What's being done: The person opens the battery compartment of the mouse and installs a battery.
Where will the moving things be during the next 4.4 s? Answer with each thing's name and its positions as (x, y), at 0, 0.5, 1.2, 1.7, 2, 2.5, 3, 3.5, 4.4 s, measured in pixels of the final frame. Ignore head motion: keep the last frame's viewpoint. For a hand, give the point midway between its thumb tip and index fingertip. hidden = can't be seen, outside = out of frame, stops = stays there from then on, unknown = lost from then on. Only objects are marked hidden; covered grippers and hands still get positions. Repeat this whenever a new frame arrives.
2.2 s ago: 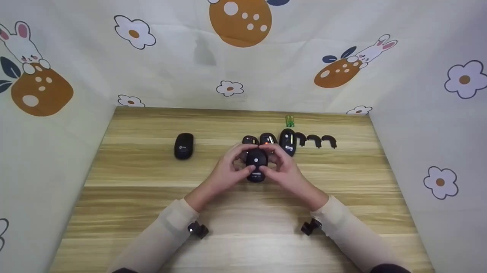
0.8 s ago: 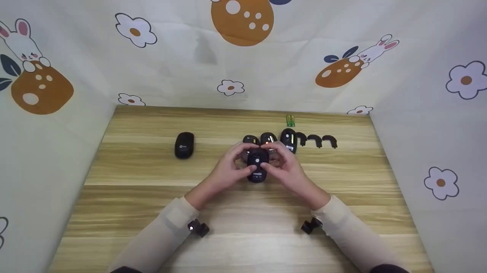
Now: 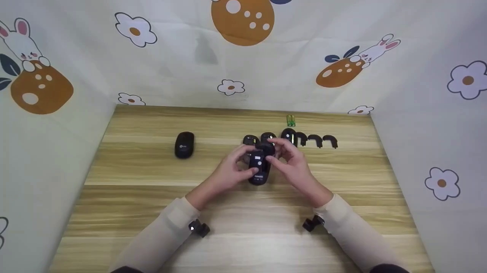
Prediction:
black battery cover: (267, 148) (277, 141) (300, 137) (326, 132) (337, 132) (348, 135) (348, 138) stops
right hand: (265, 152) (275, 145) (299, 142) (325, 136) (336, 134) (348, 137) (348, 140) stops

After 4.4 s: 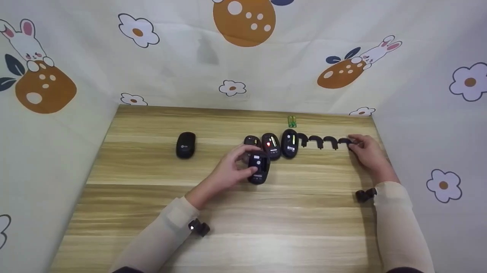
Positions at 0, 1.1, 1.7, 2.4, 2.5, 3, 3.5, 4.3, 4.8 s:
green battery: (294, 121) (294, 121) (294, 121) (293, 120) (293, 120) (298, 119) (298, 118) (288, 126) (276, 139)
right hand: (346, 142) (314, 125) (296, 121) (290, 121) (290, 121) (291, 124) (295, 120) (285, 127) (274, 142)

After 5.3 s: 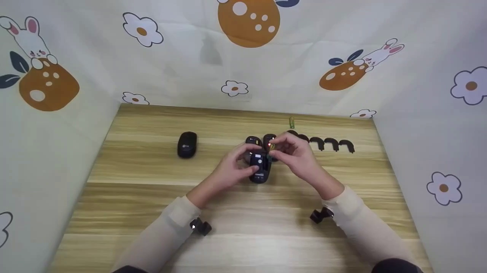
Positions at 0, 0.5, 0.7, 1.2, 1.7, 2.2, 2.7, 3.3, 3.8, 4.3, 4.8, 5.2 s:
green battery: (272, 148) (268, 151) (267, 152) (267, 153) (266, 159) stops
right hand: (267, 151) (264, 154) (264, 155) (264, 156) (262, 160) (262, 160) (262, 157) (262, 159) (264, 160) (267, 162) (267, 161) (266, 155)

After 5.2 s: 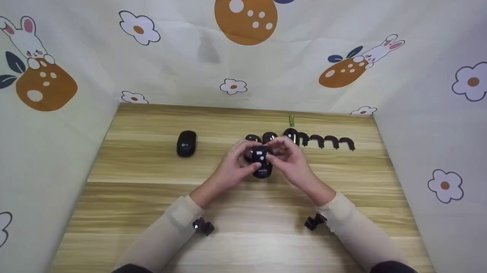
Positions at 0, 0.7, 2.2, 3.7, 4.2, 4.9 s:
black wireless mouse: (262, 162) (262, 163) (252, 151) (234, 144) stops
green battery: (268, 159) (268, 160) (257, 147) (238, 139) stops
left hand: (259, 157) (259, 157) (245, 153) (228, 146) stops
right hand: (265, 154) (265, 154) (255, 154) (235, 146) (233, 147) (232, 150)

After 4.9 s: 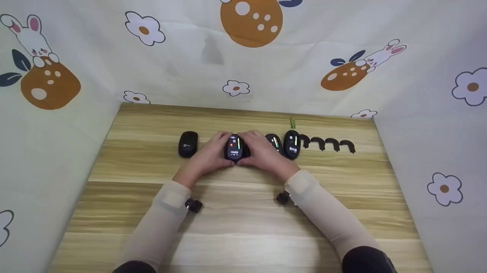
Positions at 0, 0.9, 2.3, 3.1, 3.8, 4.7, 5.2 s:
black wireless mouse: (188, 144) (188, 144) (188, 144) (188, 143) (188, 144) (209, 144) (228, 149)
left hand: (230, 150) (230, 150) (187, 142) (183, 147) (184, 146) (204, 147) (223, 153)
right hand: (234, 151) (234, 151) (205, 144) (187, 146) (187, 146) (208, 146) (227, 152)

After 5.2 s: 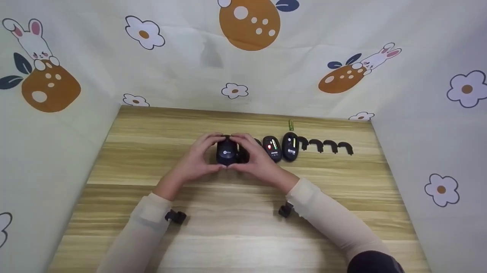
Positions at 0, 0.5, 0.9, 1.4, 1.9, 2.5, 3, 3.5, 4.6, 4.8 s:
black wireless mouse: (227, 151) (244, 157) (252, 158) (256, 160) (260, 162) (259, 162) (258, 168) (258, 172) stops
left hand: (222, 155) (239, 161) (249, 164) (253, 166) (256, 166) (255, 165) (255, 162) (254, 165) (254, 168) (255, 169)
right hand: (226, 154) (244, 161) (253, 164) (257, 168) (261, 164) (260, 165) (258, 164) (257, 167) (259, 164) (261, 162)

